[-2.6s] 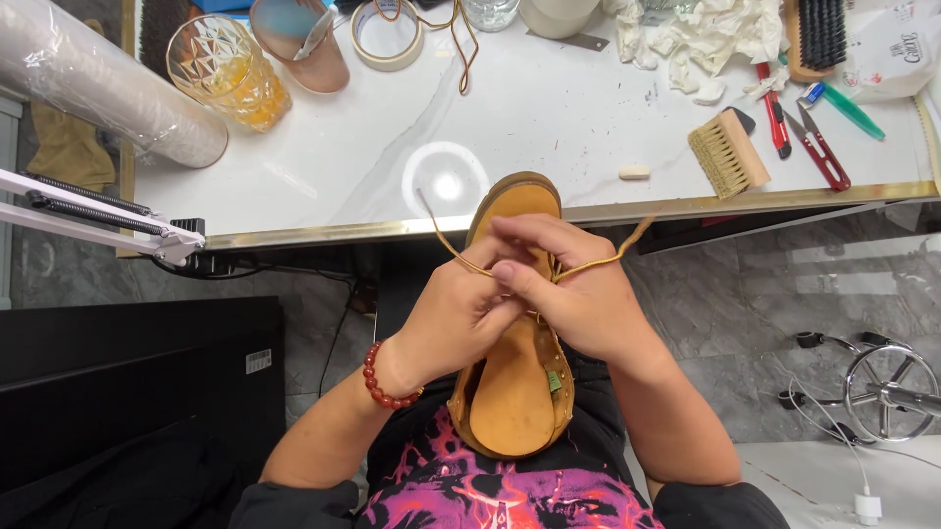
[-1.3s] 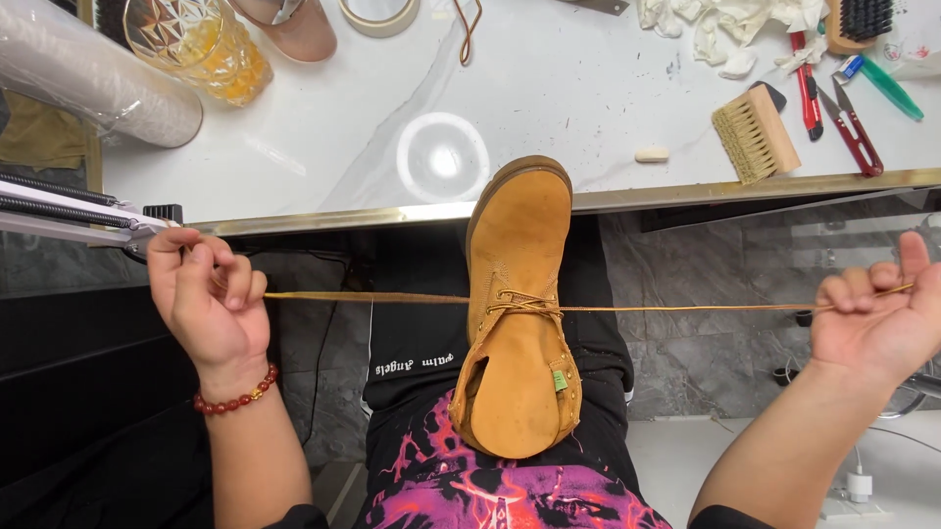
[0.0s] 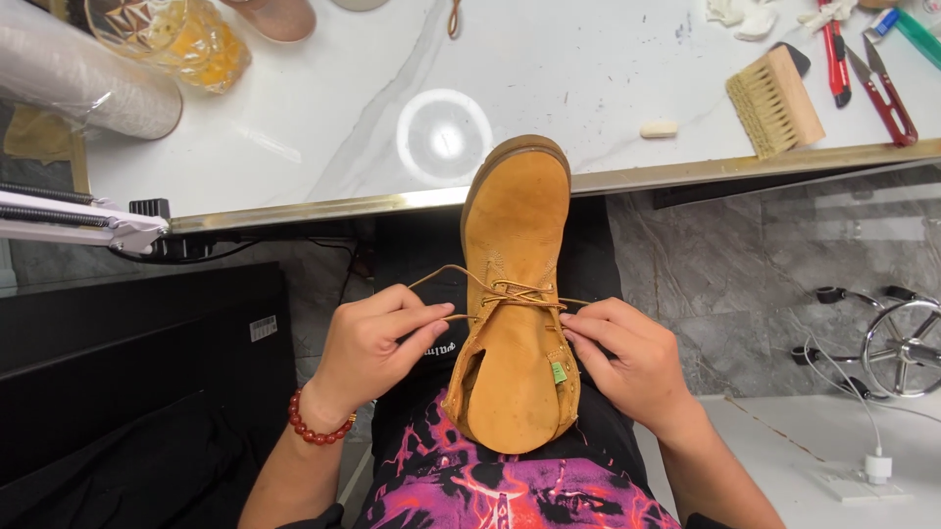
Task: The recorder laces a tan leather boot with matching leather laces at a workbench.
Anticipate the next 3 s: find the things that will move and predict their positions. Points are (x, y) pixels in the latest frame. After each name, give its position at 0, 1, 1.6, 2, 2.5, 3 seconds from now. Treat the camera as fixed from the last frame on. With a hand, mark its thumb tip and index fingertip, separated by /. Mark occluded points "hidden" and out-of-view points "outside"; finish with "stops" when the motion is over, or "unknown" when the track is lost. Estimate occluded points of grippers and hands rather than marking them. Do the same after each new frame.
tan boot lace: (515, 294) (506, 296) (495, 301) (488, 301) (493, 296) (497, 311)
left hand: (440, 323)/(444, 304) (446, 327)/(447, 322) (453, 324)/(443, 326) (449, 333)/(445, 330) (471, 332)/(466, 326) (472, 377)/(487, 326)
right hand: (572, 334)/(570, 319) (566, 352)/(563, 347) (521, 359)/(512, 345) (498, 342)/(493, 329) (490, 337)/(492, 326) (520, 516)/(522, 510)

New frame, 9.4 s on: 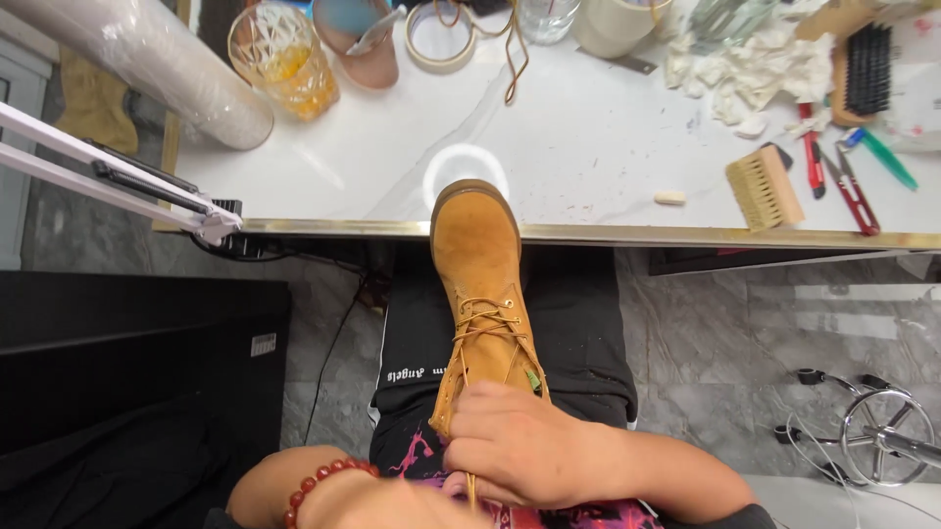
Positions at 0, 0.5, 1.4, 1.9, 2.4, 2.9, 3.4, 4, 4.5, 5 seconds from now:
tan boot lace: (485, 326) (493, 334) (483, 353) (492, 400) (499, 349) (494, 336) (484, 330) (470, 334) (476, 328) (476, 342)
right hand: (457, 493)/(451, 447) (490, 513)/(519, 485) (527, 409)/(519, 371) (512, 416)/(497, 364) (543, 412)/(528, 357) (506, 338)/(529, 334) (519, 315)/(515, 302) (482, 318)/(479, 304) (496, 330)/(505, 315) (498, 325)/(504, 317)

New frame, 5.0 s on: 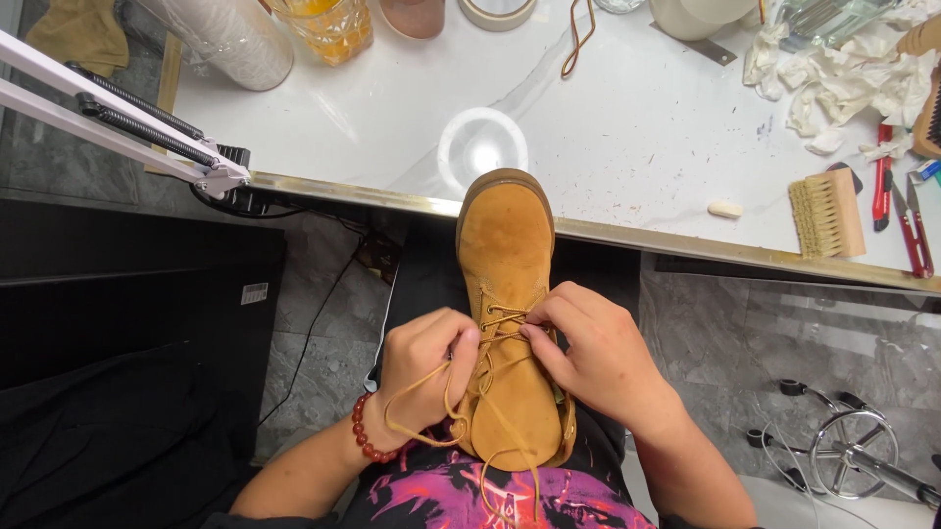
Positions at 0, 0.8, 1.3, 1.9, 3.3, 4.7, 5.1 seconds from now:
tan leather boot: (509, 316) (511, 316) (505, 310) (508, 311) (495, 328) (515, 310) (507, 296)
tan boot lace: (503, 345) (513, 341) (508, 341) (512, 340) (489, 436) (521, 427) (532, 432)
left hand: (480, 335)/(477, 340) (492, 327)/(486, 322) (498, 341)/(487, 327) (485, 340)/(481, 332) (511, 401)/(519, 390) (557, 384)/(546, 388) (589, 412)/(574, 388)
right hand: (527, 329)/(535, 322) (545, 324)/(549, 323) (527, 347)/(540, 334) (553, 345)/(558, 342) (532, 380)/(531, 367) (609, 411)/(624, 388) (523, 365)/(559, 347)

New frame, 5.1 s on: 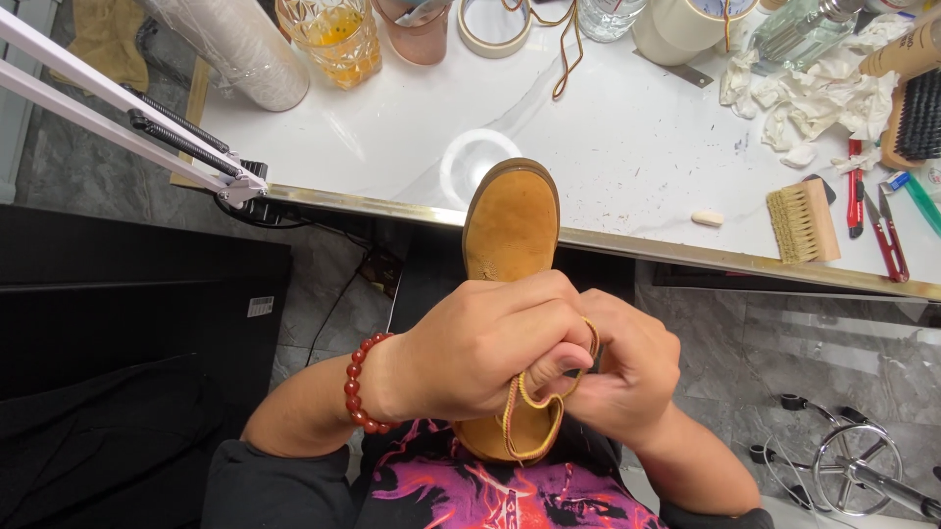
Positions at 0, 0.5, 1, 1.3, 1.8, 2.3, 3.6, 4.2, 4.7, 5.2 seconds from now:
tan leather boot: (512, 273) (520, 303) (514, 297) (519, 288) (519, 292) (523, 290) (519, 303) stops
tan boot lace: (535, 400) (532, 314) (517, 315) (521, 309) (520, 313) (531, 321) (523, 327) (543, 339) (561, 354) (562, 353)
left hand: (587, 372)/(574, 354) (518, 358)/(504, 315) (334, 266)/(334, 259) (280, 261)/(271, 256) (183, 271)/(190, 261) (498, 351)/(514, 315) (499, 326)/(502, 317) (533, 349)/(524, 337) (557, 361)/(543, 344) (554, 358)/(546, 346)
right hand: (527, 342)/(561, 325) (610, 346)/(622, 333) (807, 347)/(813, 341) (789, 334)/(823, 335) (764, 303)/(773, 305) (686, 326)/(647, 333) (577, 388)/(570, 375) (590, 367)/(582, 356) (587, 374)/(579, 353) (571, 360)/(570, 350)

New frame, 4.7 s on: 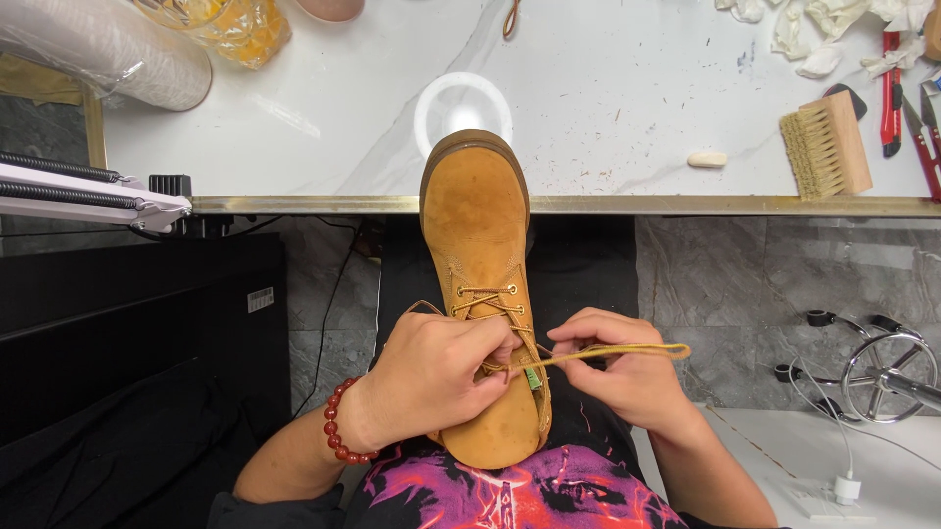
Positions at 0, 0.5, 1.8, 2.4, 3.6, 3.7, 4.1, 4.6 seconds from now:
tan leather boot: (484, 297) (482, 298) (456, 302) (456, 305) (465, 295) (465, 298) (458, 301) (447, 306)
tan boot lace: (529, 350) (530, 348) (466, 330) (462, 327) (455, 318) (454, 319) (469, 328) (468, 331)
left hand: (517, 368)/(500, 353) (517, 361)/(504, 353) (376, 355)/(384, 340) (408, 349)/(410, 322) (432, 361)/(437, 344) (432, 356)/(432, 338) (409, 365)/(407, 346) (496, 430)/(507, 412)
right hand: (566, 359)/(554, 339) (546, 348)/(544, 336) unknown

